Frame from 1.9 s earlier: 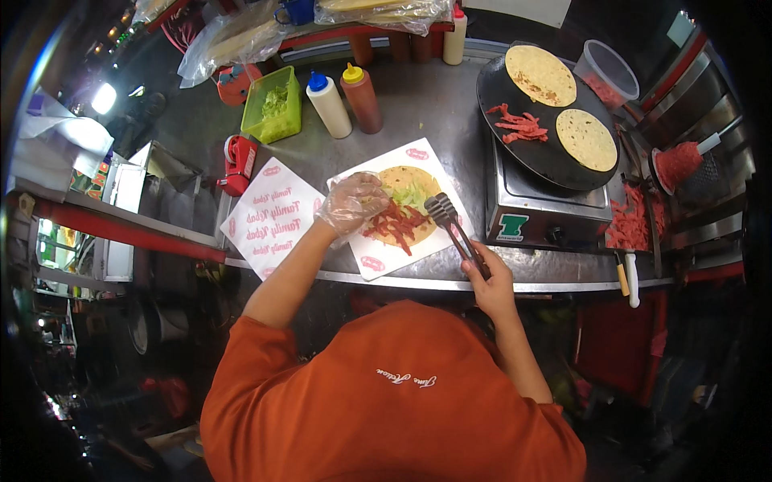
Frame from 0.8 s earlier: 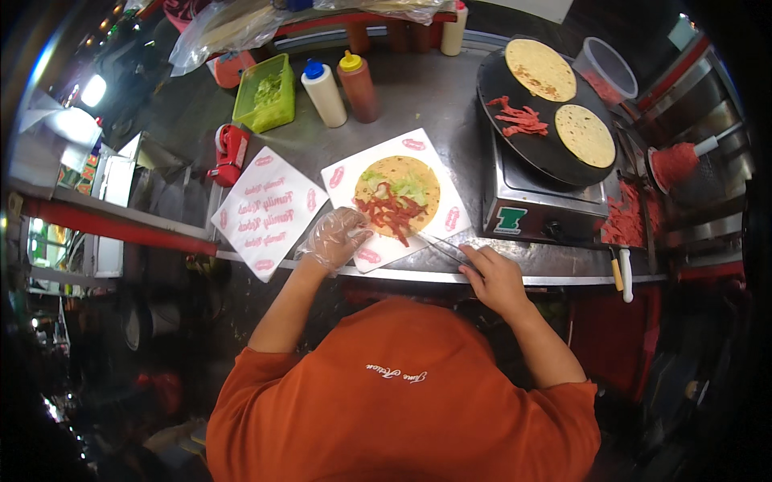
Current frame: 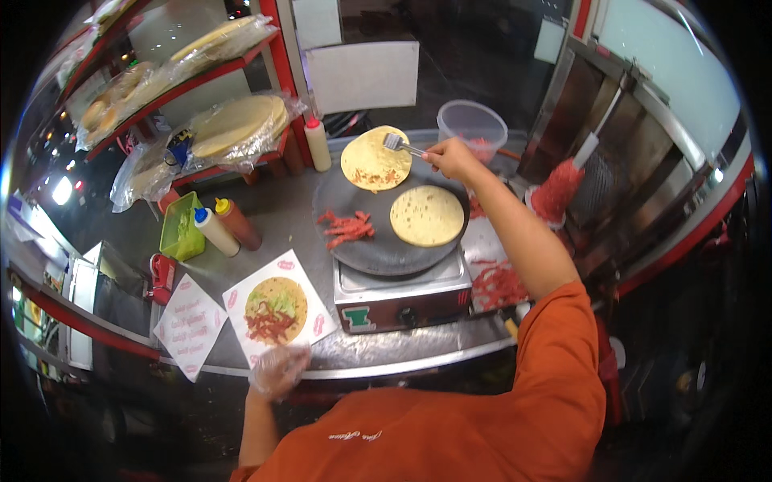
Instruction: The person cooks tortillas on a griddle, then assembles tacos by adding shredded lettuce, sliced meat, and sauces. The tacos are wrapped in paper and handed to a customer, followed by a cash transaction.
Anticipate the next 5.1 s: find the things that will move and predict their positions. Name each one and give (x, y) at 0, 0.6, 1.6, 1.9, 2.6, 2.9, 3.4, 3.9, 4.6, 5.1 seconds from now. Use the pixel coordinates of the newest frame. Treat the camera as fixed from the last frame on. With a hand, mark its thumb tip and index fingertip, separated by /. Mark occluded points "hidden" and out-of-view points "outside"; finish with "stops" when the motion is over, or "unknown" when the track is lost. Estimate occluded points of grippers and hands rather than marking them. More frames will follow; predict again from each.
metal tongs: (410, 148) (417, 168) (465, 179) (474, 179) (467, 200) (500, 198) (293, 283) (323, 347) (400, 271) (503, 201)
large plain tortilla: (375, 159) (367, 178) stops
small plain tortilla: (427, 216) (427, 216) (426, 184) (432, 170) (429, 177) stops
small pinch of meat scraps: hidden (478, 204) (478, 204) (478, 204) (457, 186) (402, 212) (281, 271) (281, 311) hidden hidden
left hand: (303, 362)/(303, 354) (325, 413)/(328, 405) (331, 400)/(329, 394) (332, 399)/(330, 393) (326, 404)/(323, 401) (285, 402)/(298, 408) (269, 338)/(254, 317) (269, 340)/(265, 329) (256, 319)/(254, 308) (278, 328)/(274, 317)
right hand: (424, 155)/(430, 159) (435, 169)/(444, 175) (483, 192)/(480, 187) (502, 191)/(499, 176) (471, 223)/(468, 208) (496, 211)/(496, 203) (334, 300)/(318, 284) (337, 365)/(330, 340) (411, 313)/(416, 290) (507, 250)/(500, 227)

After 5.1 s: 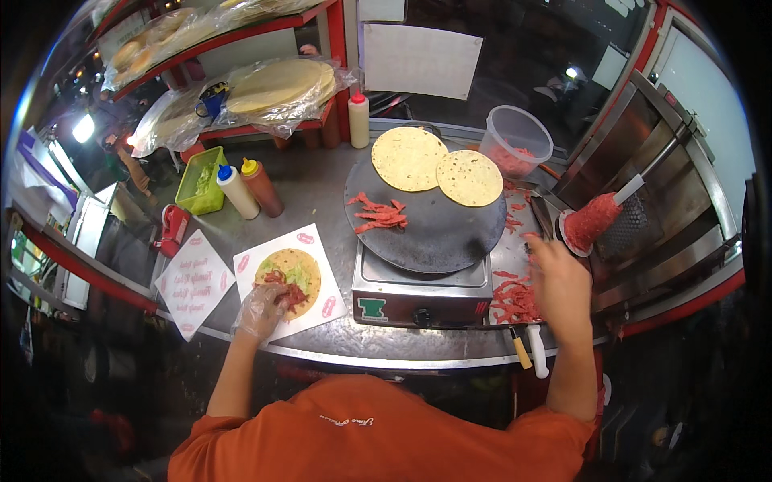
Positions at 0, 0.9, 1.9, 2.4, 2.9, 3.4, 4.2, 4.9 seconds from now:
metal tongs: (542, 221) (471, 237) (467, 190) (511, 204) (524, 220) (552, 209) hidden hidden
small plain tortilla: (469, 177) (469, 177) (469, 177) (469, 178) (455, 189) stops
white sauce bottle with blue cap: (238, 193) (238, 193) (238, 193) (238, 193) (238, 193) (238, 193) (237, 191) (351, 260)
left hand: (286, 301)/(283, 290) (261, 372)/(271, 365) (265, 377)/(273, 369) (265, 374)/(274, 365) (268, 371)/(274, 361) (257, 360)/(266, 354) (252, 183)/(239, 173) (274, 356)/(281, 344)
right hand: (535, 271)/(534, 245) (471, 262)/(486, 251) (460, 207)/(474, 194) (521, 212)/(521, 225) (520, 212)/(524, 226) (557, 216)/(568, 204) (481, 245)/(481, 232) (328, 261)/(345, 245)

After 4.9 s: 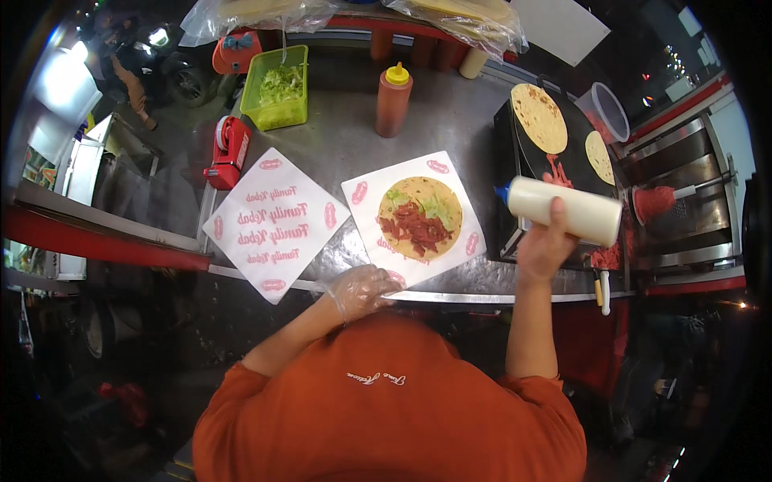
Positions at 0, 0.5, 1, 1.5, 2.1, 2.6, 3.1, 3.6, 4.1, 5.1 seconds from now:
white sauce bottle with blue cap: (561, 208) (526, 192) (494, 170) (469, 170) (489, 195) (332, 123) (330, 116) stops
dark red sauce bottle with yellow cap: (392, 101) (392, 101) (392, 101) (392, 101) (392, 101) (393, 99) (472, 222) (499, 200) (310, 153) (305, 133)
orange sauce bottle with red cap: (421, 52) (421, 52) (421, 52) (421, 52) (421, 52) (421, 52) (421, 52) (421, 52) (421, 52) (420, 113)
left hand: (389, 302)/(399, 287) (393, 315)/(400, 305) (327, 243)/(317, 216) (321, 225)/(309, 202) (419, 241)/(445, 261) (360, 116)/(318, 88) (418, 300)/(449, 277) (429, 301)/(438, 292) (332, 148)/(299, 124) (369, 170)/(383, 167)
right hand: (528, 204)/(534, 189) (506, 187)/(517, 181) (476, 166)/(487, 159) (463, 161)/(473, 151) (469, 194)/(479, 188) (375, 125)/(410, 94) (481, 215)/(470, 190) (476, 193)/(490, 179) (410, 165)/(419, 135) (445, 120)/(451, 124)

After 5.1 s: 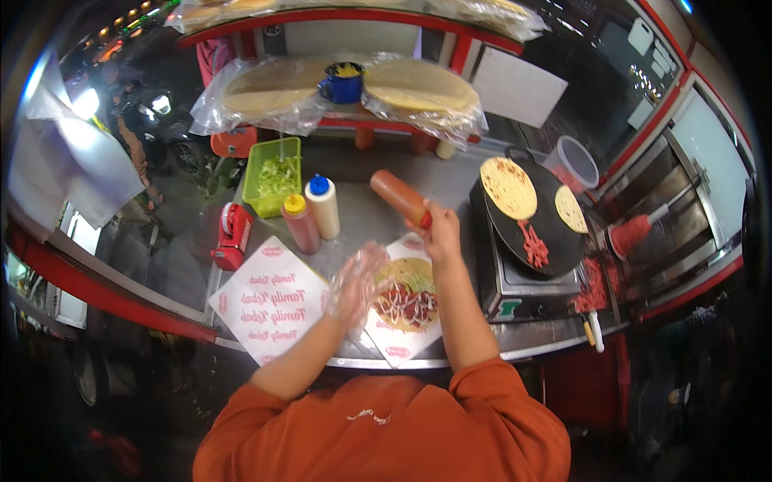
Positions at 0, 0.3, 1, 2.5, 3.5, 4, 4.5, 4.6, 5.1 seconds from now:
metal tongs: hidden hidden hidden (577, 220) (589, 225) (594, 250) (581, 234) (585, 235) (560, 230)
bunch of red meat strips: (533, 246) (533, 246) (533, 246) (533, 246) (533, 246) (533, 246) (533, 246) (533, 246) (520, 221)
orange sauce bottle with red cap: (402, 199) (444, 302) (463, 266) (392, 201) stops
left hand: (359, 255)/(372, 252) (443, 291)/(451, 238) (361, 392)/(376, 377) (377, 325)/(365, 316) (343, 285)/(340, 274) (269, 292)/(263, 286) (313, 313)/(300, 303) (334, 318)/(322, 308) (350, 300)/(339, 293)
right hand: (424, 203)/(430, 206) (419, 328)/(444, 280) (444, 267)/(459, 251) (595, 240)/(595, 221) (593, 245)/(595, 235) (603, 256)/(599, 266) (594, 254)/(596, 239) (605, 263)/(604, 245) (580, 258)/(574, 251)

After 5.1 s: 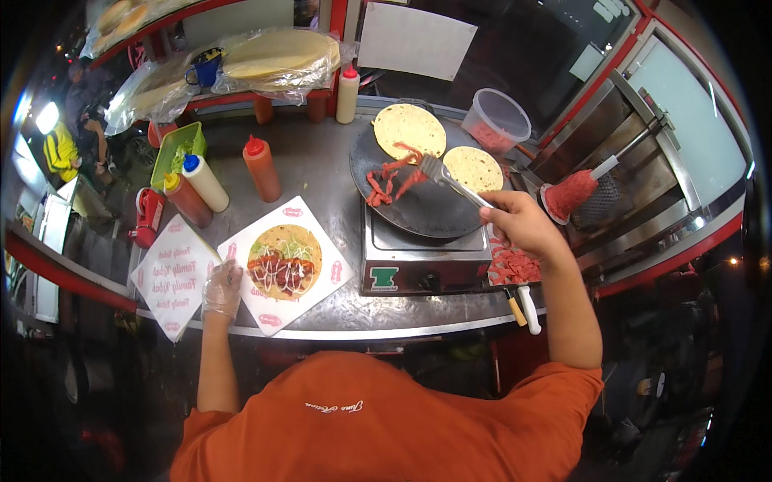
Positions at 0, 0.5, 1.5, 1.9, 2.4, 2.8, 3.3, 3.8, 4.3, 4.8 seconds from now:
metal tongs: (456, 186) (412, 207) (500, 245) stops
tortilla filled with lettuce and meat: (285, 261) (285, 261) (290, 263) (296, 261) (303, 264) (305, 257) (289, 259) (300, 273) (287, 290) (287, 289)
bunch of red meat strips: (394, 176) (404, 193) stops
left hand: (237, 269)/(231, 263) (246, 270)/(246, 267) (267, 270)/(267, 260) (260, 271)/(271, 260) (271, 271)/(275, 265) (276, 266)/(277, 259) (292, 278)/(293, 260) (292, 292)/(296, 267) (278, 303)/(292, 290) (270, 303)/(280, 291)
right hand: (480, 217)/(477, 211) (432, 239)/(440, 223) (305, 251)/(308, 232) (299, 207)/(315, 196) (291, 209)/(303, 207) (290, 207)/(297, 207) (298, 247)/(302, 241) (302, 227)/(311, 207) (286, 319)/(279, 314) (283, 330)/(279, 321)

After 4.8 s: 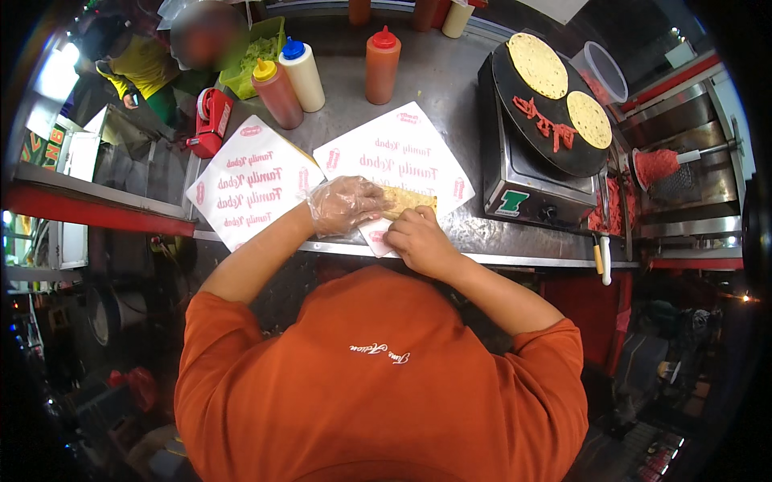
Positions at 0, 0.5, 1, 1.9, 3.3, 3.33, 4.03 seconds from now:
tortilla filled with lettuce and meat: (399, 202) (395, 201) (398, 181) (379, 174) (388, 175) (389, 175) (403, 161)
printed wrapping paper sheet: (394, 176) (394, 177) (395, 167) (384, 162) (395, 165) (396, 166) (402, 151)
left hand: (373, 218)/(386, 204) (370, 242)/(383, 203) (394, 175)/(381, 175) (373, 178)/(366, 158) (375, 172)/(377, 158) (375, 169)/(376, 156) (378, 194)/(382, 175)
right hand: (391, 249)/(389, 239) (393, 238)/(395, 236) (403, 194)/(407, 187) (401, 174)/(400, 166) (407, 163)/(409, 154) (407, 167)/(409, 156) (206, 145)/(210, 138)

